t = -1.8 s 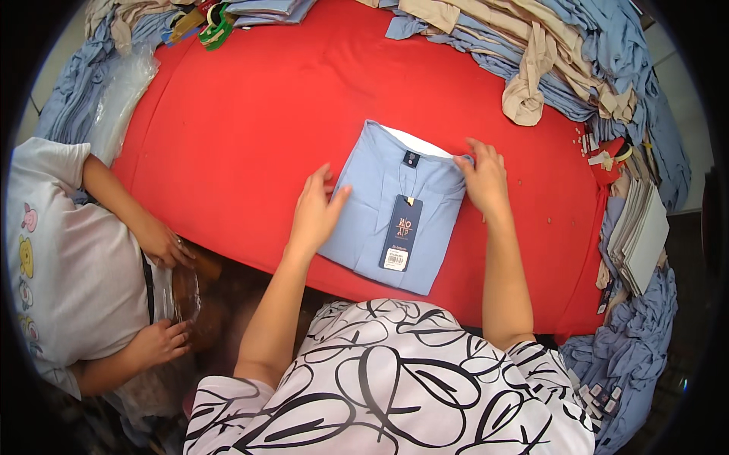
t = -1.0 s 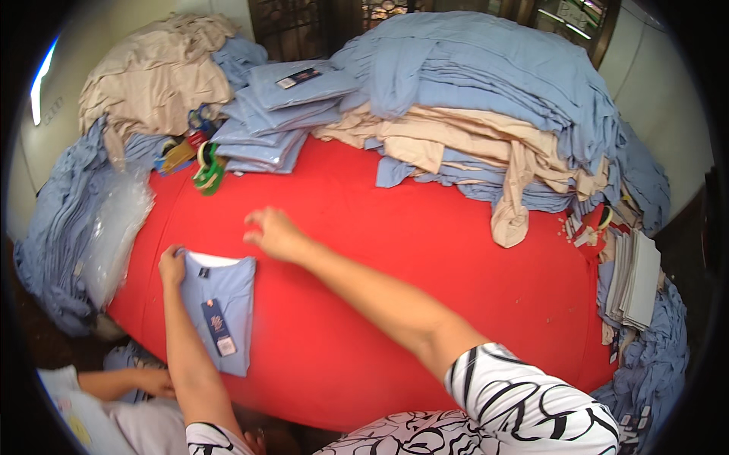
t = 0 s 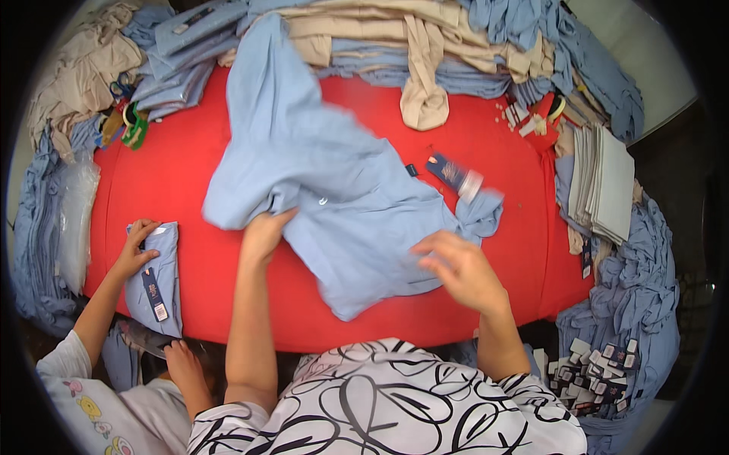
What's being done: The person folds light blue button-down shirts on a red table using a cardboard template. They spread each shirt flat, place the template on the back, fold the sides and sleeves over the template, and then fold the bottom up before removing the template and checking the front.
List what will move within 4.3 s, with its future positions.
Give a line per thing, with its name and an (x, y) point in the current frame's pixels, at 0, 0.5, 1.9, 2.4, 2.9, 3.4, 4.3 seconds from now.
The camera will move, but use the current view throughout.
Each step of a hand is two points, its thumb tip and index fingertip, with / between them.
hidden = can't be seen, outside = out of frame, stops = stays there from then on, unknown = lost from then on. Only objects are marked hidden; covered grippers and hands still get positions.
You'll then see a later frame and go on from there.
light blue long-sleeved shirt: (342, 199) (349, 227) (406, 182) (387, 202) (389, 203) (387, 202) (374, 227)
left hand: (297, 211)/(290, 197) (394, 274)/(385, 278) (209, 263)/(214, 269) (216, 356)/(183, 347) (267, 343)/(231, 315) (427, 302)/(427, 268) (349, 296)/(340, 270)
right hand: (424, 264)/(418, 250) (448, 282)/(452, 276) (564, 240)/(565, 226) (515, 256)/(511, 251) (516, 257)/(511, 253) (513, 257)/(511, 250) (599, 391)/(589, 406)

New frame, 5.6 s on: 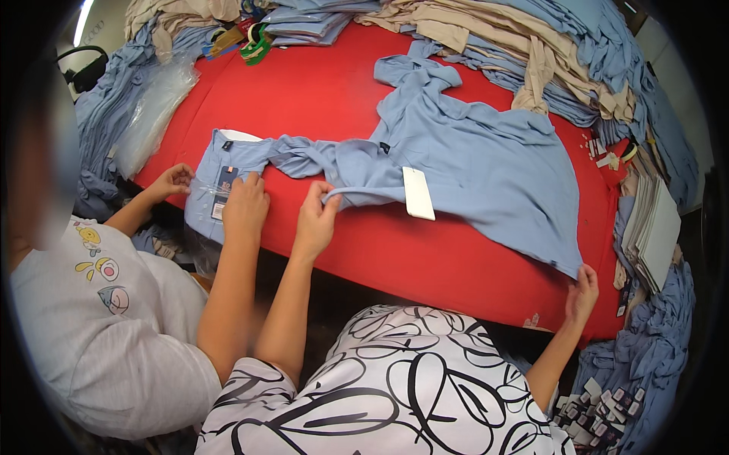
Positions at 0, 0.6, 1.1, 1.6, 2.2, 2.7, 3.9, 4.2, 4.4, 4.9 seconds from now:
light blue long-sleeved shirt: (467, 176) (435, 177) (449, 202) (464, 177) (445, 181) (447, 172) (469, 170) (458, 184) stops
left hand: (341, 198)/(336, 193) (297, 176)/(286, 156) (401, 132)/(397, 124) (390, 51)/(396, 49) (373, 31)/(369, 19) (387, 74)/(386, 78) (422, 78)/(425, 76) (356, 71)/(348, 79) (405, 62)/(381, 54) (389, 97)/(382, 75)
right hand: (583, 270)/(584, 264) (620, 282)/(621, 276) (550, 160)/(550, 154) (594, 140)/(599, 140) (557, 119)/(564, 120) (483, 108)/(478, 105) (444, 68)/(441, 69) (566, 114)/(566, 114) (621, 162)/(623, 163) (604, 146)/(605, 143)

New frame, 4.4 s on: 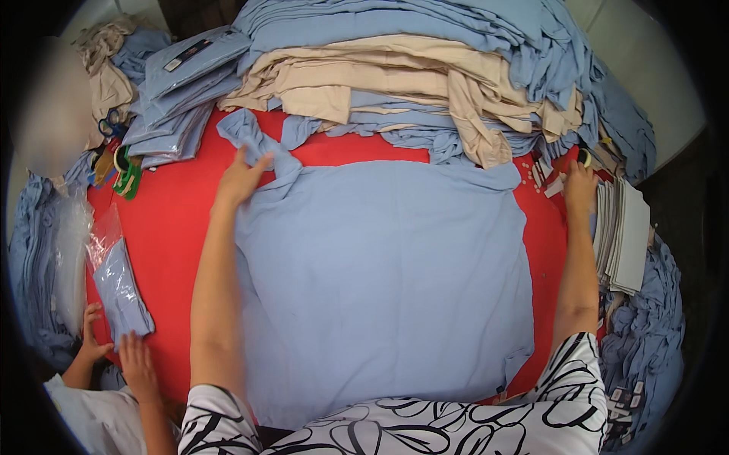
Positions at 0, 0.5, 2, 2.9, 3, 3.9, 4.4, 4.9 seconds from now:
light blue long-sleeved shirt: (382, 279) (382, 279) (382, 279) (373, 306) (377, 308) (362, 274) stops
cardboard template sheet: hidden hidden hidden hidden hidden (633, 234) (623, 220) (359, 352)
left hand: (269, 156)/(243, 149) (260, 224)/(243, 197) (257, 412)/(238, 401) (240, 418)/(235, 416) (242, 423)/(230, 415) (260, 224)/(239, 205) (230, 235)/(222, 218) (220, 341)/(203, 337)
right hand: (569, 171)/(571, 170) (548, 167)/(547, 161) (542, 353)/(547, 344) (548, 367)/(548, 368) (551, 372)/(548, 374) (488, 202)/(502, 186) (600, 215)/(616, 208) (498, 308)/(481, 287)

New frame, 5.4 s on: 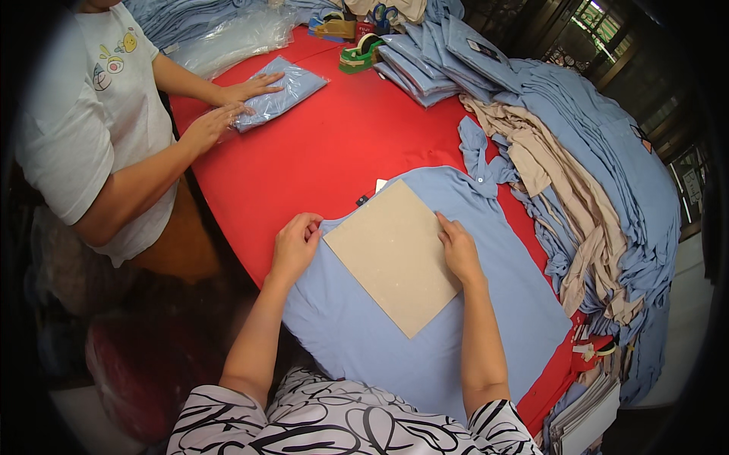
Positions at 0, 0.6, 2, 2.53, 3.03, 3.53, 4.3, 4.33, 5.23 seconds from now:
light blue long-sleeved shirt: (427, 301) (427, 304) (436, 332) (435, 341) (420, 325) (432, 342) (419, 336) stops
cardboard template sheet: (396, 256) (399, 253) (377, 276) stops
left hand: (319, 232)/(318, 221) (406, 258)/(402, 228) (377, 253)/(399, 238) (363, 245)/(378, 237) (398, 197)/(407, 182) (389, 195)/(399, 186) (361, 268)/(374, 247) (361, 268)/(373, 247) (372, 271)/(384, 250)
right hand: (442, 235)/(440, 213) (443, 231)/(440, 212) (543, 323)/(544, 309) (524, 408)/(533, 395) (533, 364)/(546, 363) (534, 393)/(537, 395) (491, 404)/(496, 403) (489, 400)/(495, 398) (418, 379)/(431, 367)

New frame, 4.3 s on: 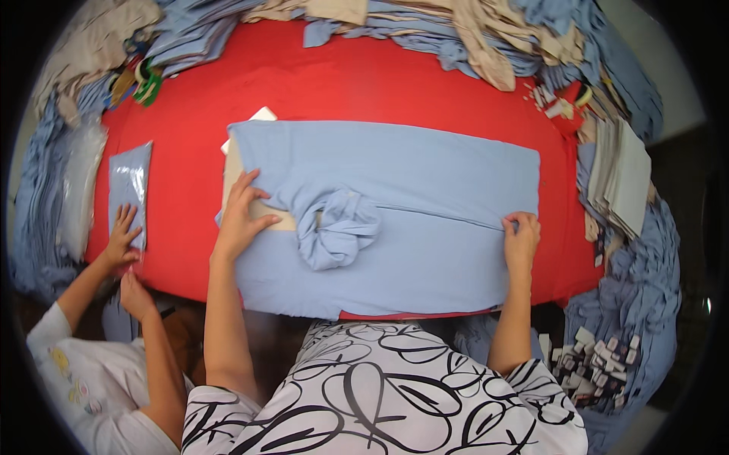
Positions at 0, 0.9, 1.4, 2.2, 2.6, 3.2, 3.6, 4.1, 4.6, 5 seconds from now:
light blue long-sleeved shirt: (387, 218) (373, 223) (375, 220) (382, 220) (377, 218) (392, 182) (397, 179) (385, 184) (362, 173) (360, 172)
left hand: (275, 219)/(265, 196) (284, 213)/(275, 189) (284, 212)/(274, 187) (283, 212)/(266, 184) (269, 197)/(259, 178) (263, 177)/(252, 163) (253, 156)/(246, 152) (251, 161)/(243, 159) (260, 174)/(264, 165) (250, 169)/(251, 164)
right hand: (501, 221)/(505, 215) (401, 262)/(397, 243) (469, 268)/(475, 250) (466, 181)/(470, 174) (319, 316)/(318, 311) (485, 276)/(495, 263) (542, 168)/(547, 162) (512, 172)/(528, 166) (348, 47)/(332, 40) (397, 148)/(388, 134)

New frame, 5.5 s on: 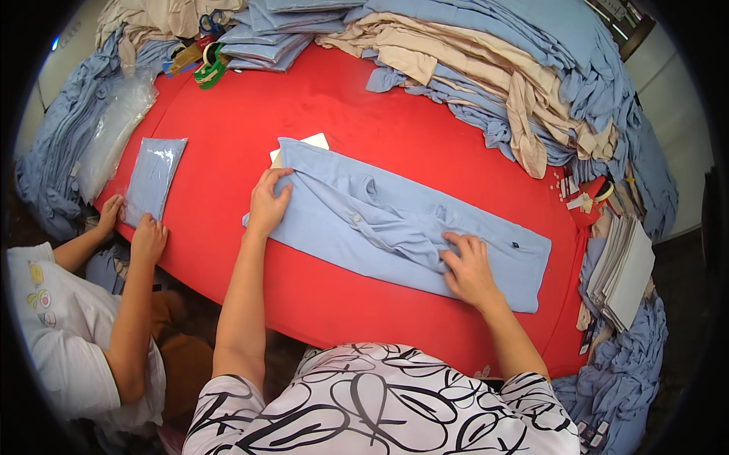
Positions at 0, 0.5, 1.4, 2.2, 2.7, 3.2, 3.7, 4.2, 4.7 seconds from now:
left hand: (290, 183)/(290, 174) (349, 221)/(343, 225) (327, 231)/(322, 203) (316, 215)/(310, 196) (341, 231)/(334, 206) (405, 248)/(405, 210) (439, 233)/(418, 202) (446, 248)/(457, 220) (439, 249)/(450, 238)
right hand: (449, 266)/(446, 255) (403, 202)/(406, 202) (388, 209)/(384, 184) (402, 235)/(410, 217) (419, 249)/(429, 229) (526, 284)/(545, 283) (441, 268)/(449, 255) (456, 309)/(469, 307) (507, 288)/(509, 278)

